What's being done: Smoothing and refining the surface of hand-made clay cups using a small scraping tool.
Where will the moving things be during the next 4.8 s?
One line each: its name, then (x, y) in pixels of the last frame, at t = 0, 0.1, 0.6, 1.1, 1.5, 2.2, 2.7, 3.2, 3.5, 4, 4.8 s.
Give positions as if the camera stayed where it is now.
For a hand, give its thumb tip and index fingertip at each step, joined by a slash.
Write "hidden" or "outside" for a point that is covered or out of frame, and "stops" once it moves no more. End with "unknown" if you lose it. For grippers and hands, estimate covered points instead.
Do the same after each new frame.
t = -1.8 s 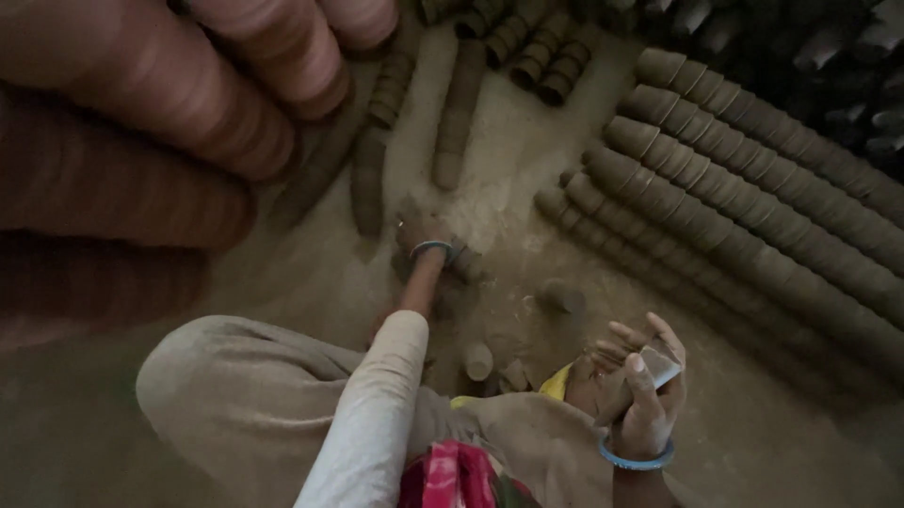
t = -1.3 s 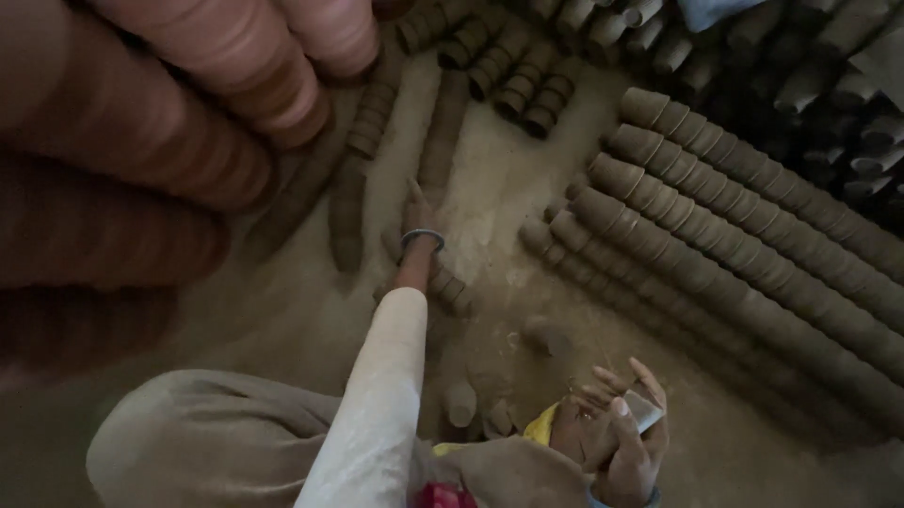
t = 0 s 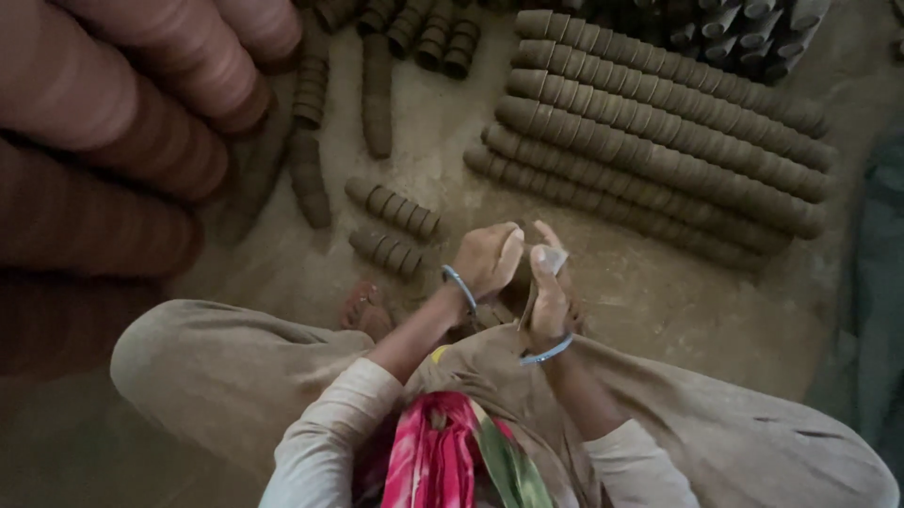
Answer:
flat grey scraping sheet: (544, 275) (530, 268) (539, 266) (551, 275) (557, 281) (586, 284) (578, 278) (581, 278) (576, 273) (514, 272) (524, 267)
small clay cup: (516, 278) (513, 271) (510, 269) (533, 287) (545, 260) (520, 227) (511, 210) stops
small clay cup: (427, 224) (427, 224) (427, 224) (427, 224) (427, 224) (427, 224) (427, 224) (432, 217) (461, 212) (497, 277) (506, 269)
left hand: (520, 235)/(518, 242) (519, 238)/(521, 245) (514, 248)/(512, 257) (527, 284)/(527, 290) (509, 254)/(525, 264) (514, 238)/(526, 211) (412, 275)/(425, 240) (440, 225)/(446, 207) (465, 227)/(464, 202) (514, 258)/(525, 248) (503, 240)/(502, 251)
right hand: (538, 254)/(547, 223) (528, 260)/(544, 225) (534, 245)/(529, 223) (546, 250)/(545, 234) (575, 249)/(556, 243) (608, 249)/(593, 237) (594, 241)/(581, 229) (591, 245)/(581, 232) (583, 244)/(576, 229) (473, 297)/(483, 249) (525, 238)/(522, 217)

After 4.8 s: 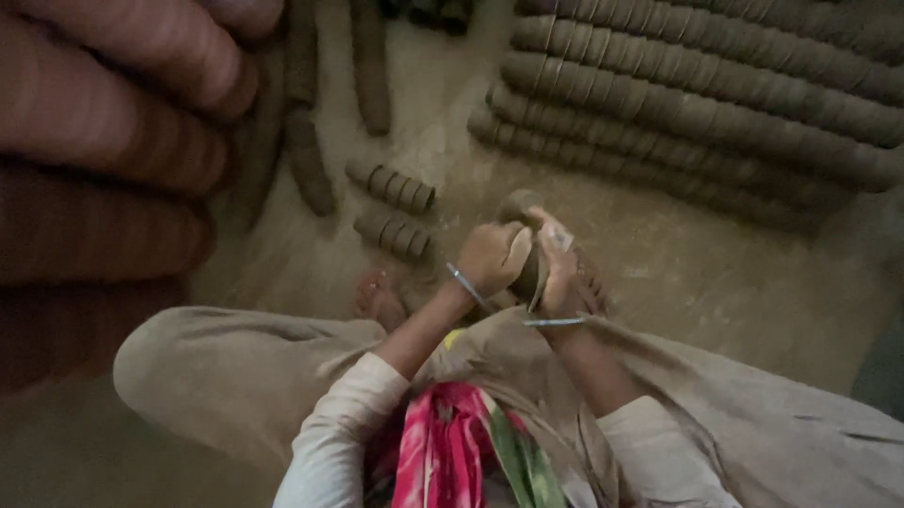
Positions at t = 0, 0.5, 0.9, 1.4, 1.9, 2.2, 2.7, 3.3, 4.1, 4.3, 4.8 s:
flat grey scraping sheet: (545, 265) (540, 254) (558, 259) (615, 260) (615, 269) (606, 268) (603, 264) (550, 269) (540, 276) (523, 281) (573, 257)
small clay cup: (524, 274) (526, 277) (545, 283) (543, 203) (535, 210) stops
small clay cup: (422, 198) (422, 198) (422, 198) (422, 198) (422, 198) (430, 205) (469, 225) (522, 274) (533, 288) (514, 287) (585, 306)
left hand: (522, 235)/(523, 245) (532, 258)/(540, 263) (527, 254)/(538, 257) (543, 212)/(533, 181) (505, 205)/(508, 184) (433, 204)/(427, 190) (477, 233)/(474, 219) (527, 242)/(528, 252) (525, 258)/(519, 257) (521, 260)/(527, 261) (558, 288)/(551, 274)
right hand: (545, 235)/(541, 211) (527, 242)/(535, 210) (567, 222)/(535, 220) (650, 218)/(622, 207) (642, 225)/(622, 212) (629, 226)/(612, 212) (613, 223)/(609, 206) (529, 257)/(540, 214) (533, 244)/(521, 224) (507, 279)/(524, 231) (592, 218)/(569, 205)

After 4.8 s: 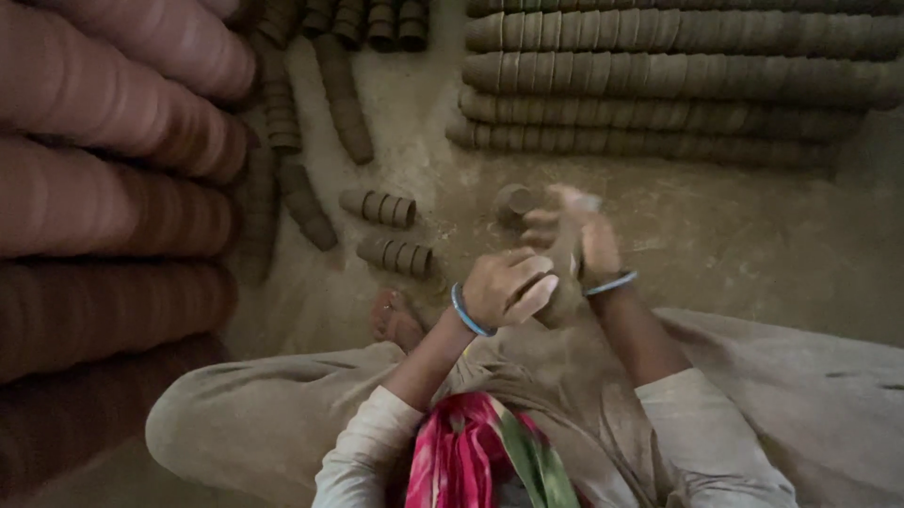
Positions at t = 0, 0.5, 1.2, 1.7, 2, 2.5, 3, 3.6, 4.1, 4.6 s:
flat grey scraping sheet: (568, 240) (639, 225) (629, 229) (595, 227) (514, 264) (525, 237) (546, 255) (564, 243) (639, 211) (620, 222)
small clay cup: (555, 298) (529, 199) (491, 200) (491, 200) (491, 200) (491, 200) (491, 200) (491, 200) hidden hidden
small clay cup: (404, 213) (404, 213) (413, 215) (463, 213) (508, 264) (511, 249) (510, 266) (563, 289) (537, 184) (531, 186)
left hand: (551, 276)/(542, 263) (550, 215)/(552, 181) (422, 222)/(422, 203) (455, 202)/(477, 192) (543, 230)/(550, 212) (522, 223)/(535, 227) (520, 231)/(517, 237) (576, 289)/(579, 276) (565, 199)/(563, 173) (562, 194)/(543, 155)
right hand: (578, 197)/(555, 187) (663, 176)/(648, 162) (650, 174)/(639, 157) (591, 182)/(604, 148) (491, 298)/(483, 233) (513, 245)/(522, 191) (543, 226)/(537, 190) (558, 199)/(525, 196) (662, 165)/(633, 154) (640, 172)/(614, 161)

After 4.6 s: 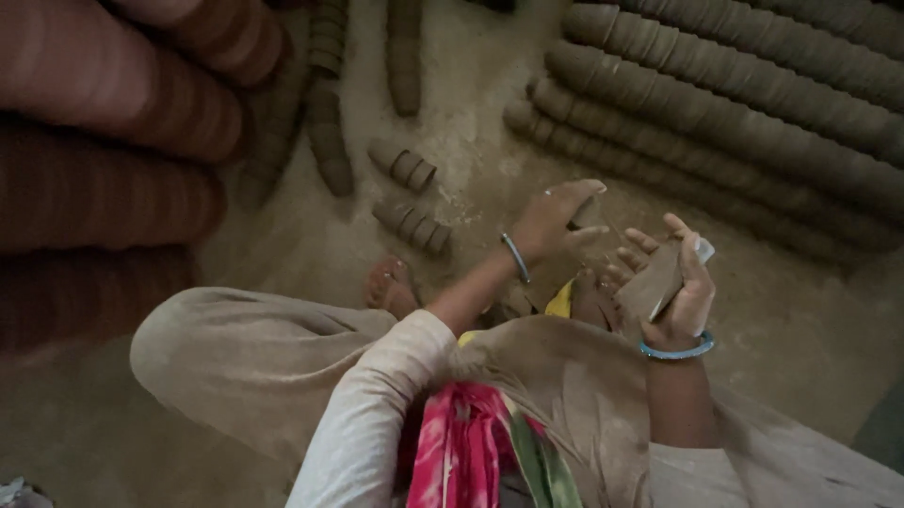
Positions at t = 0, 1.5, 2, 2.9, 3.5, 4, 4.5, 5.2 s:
flat grey scraping sheet: (657, 279) (587, 271) (563, 310) (568, 296) (600, 307) (582, 297) (671, 269) (661, 278)
small clay cup: (582, 214) (566, 200) (566, 200) (566, 200) (566, 200) (566, 200) hidden hidden
small clay cup: (421, 175) (582, 265) (562, 301) (551, 299) (585, 304) (569, 296) (596, 206) (579, 203)
left hand: (603, 231)/(597, 186) (579, 216)/(596, 227) (567, 283)/(575, 282) (555, 259)/(555, 267) (591, 275)/(586, 272) (576, 269)/(569, 280) (616, 243)/(618, 194) (586, 228)/(599, 172)
right hand: (698, 240)/(670, 218) (557, 276)/(617, 209) (524, 327)/(537, 284) (563, 267)/(568, 236) (613, 260)/(599, 237) (589, 258)/(580, 227) (721, 219)/(680, 203) (703, 230)/(674, 209)

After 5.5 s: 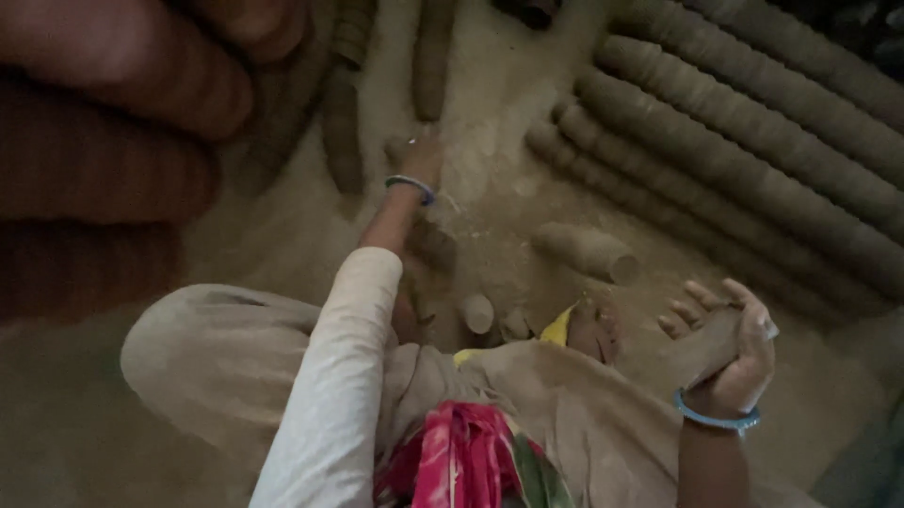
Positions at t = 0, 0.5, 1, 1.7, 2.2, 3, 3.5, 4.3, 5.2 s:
flat grey scraping sheet: (706, 349) (673, 330) (667, 359) (567, 355) (575, 363) (560, 381) (640, 368) (760, 374) (725, 363)
small clay cup: (425, 169) (443, 171) (506, 215) (544, 361) (562, 386) (560, 379) (703, 479) (674, 319) (645, 302)
small clay cup: (397, 150) (397, 150) (397, 150) (397, 150) (397, 150) (397, 150) (397, 150) (397, 150) (452, 215)
left hand: (450, 169)/(449, 161) (438, 196)/(432, 165) (490, 207)/(494, 184) (562, 302)/(560, 299) (572, 298)/(567, 305) (567, 319)/(573, 319) (605, 371)/(598, 366) (613, 295)/(648, 275) (455, 229)/(453, 195)
right hand: (759, 311)/(729, 284) (722, 286)/(697, 263) (700, 312)/(696, 274) (575, 314)/(582, 267) (584, 320)/(602, 271) (536, 358)/(574, 303) (666, 304)/(626, 266) (794, 324)/(771, 291) (748, 313)/(732, 287)

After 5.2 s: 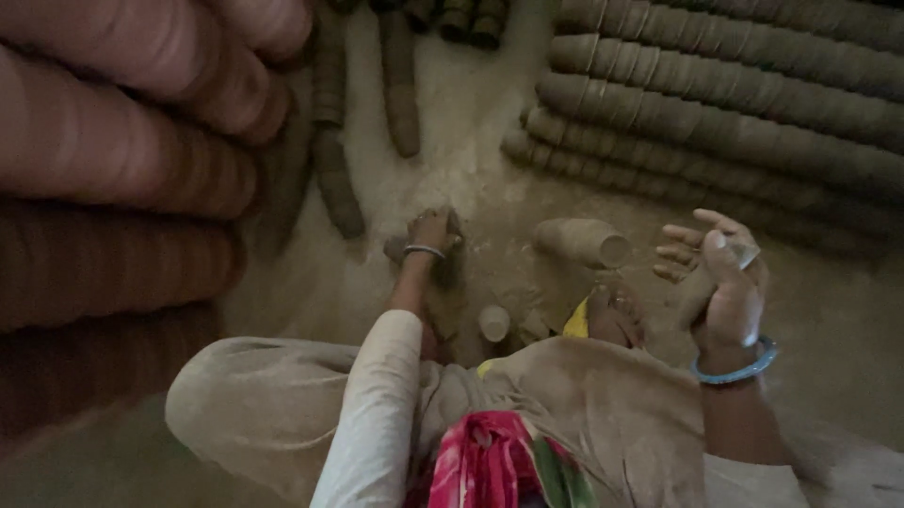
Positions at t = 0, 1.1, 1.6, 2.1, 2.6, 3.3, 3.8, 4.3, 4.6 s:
flat grey scraping sheet: (706, 282) (556, 326) (556, 295) (507, 279) (521, 285) (532, 289) stops
small clay cup: (445, 223) (554, 302) (537, 283) (499, 310) (634, 238) (502, 200) (489, 183) (515, 180) (516, 175)
stack of nested clay cups: (579, 241) (579, 241) (579, 241) (579, 241) (553, 227) (526, 213) (542, 206) (574, 199) (576, 190)
left hand: (456, 236)/(446, 206) (565, 266)/(577, 261) (535, 257)/(541, 255) (489, 276)/(487, 276) (667, 257)/(651, 231) (522, 200)/(501, 162) (471, 165)/(476, 185) (502, 165)/(496, 175) (505, 164)/(497, 176)
right hand: (722, 230)/(707, 211) (535, 304)/(548, 247) (543, 264)/(542, 221) (492, 240)/(506, 197) (570, 225)/(599, 214) (555, 233)/(561, 216) (590, 253)/(603, 229) (631, 240)/(652, 202) (632, 228)/(653, 191)

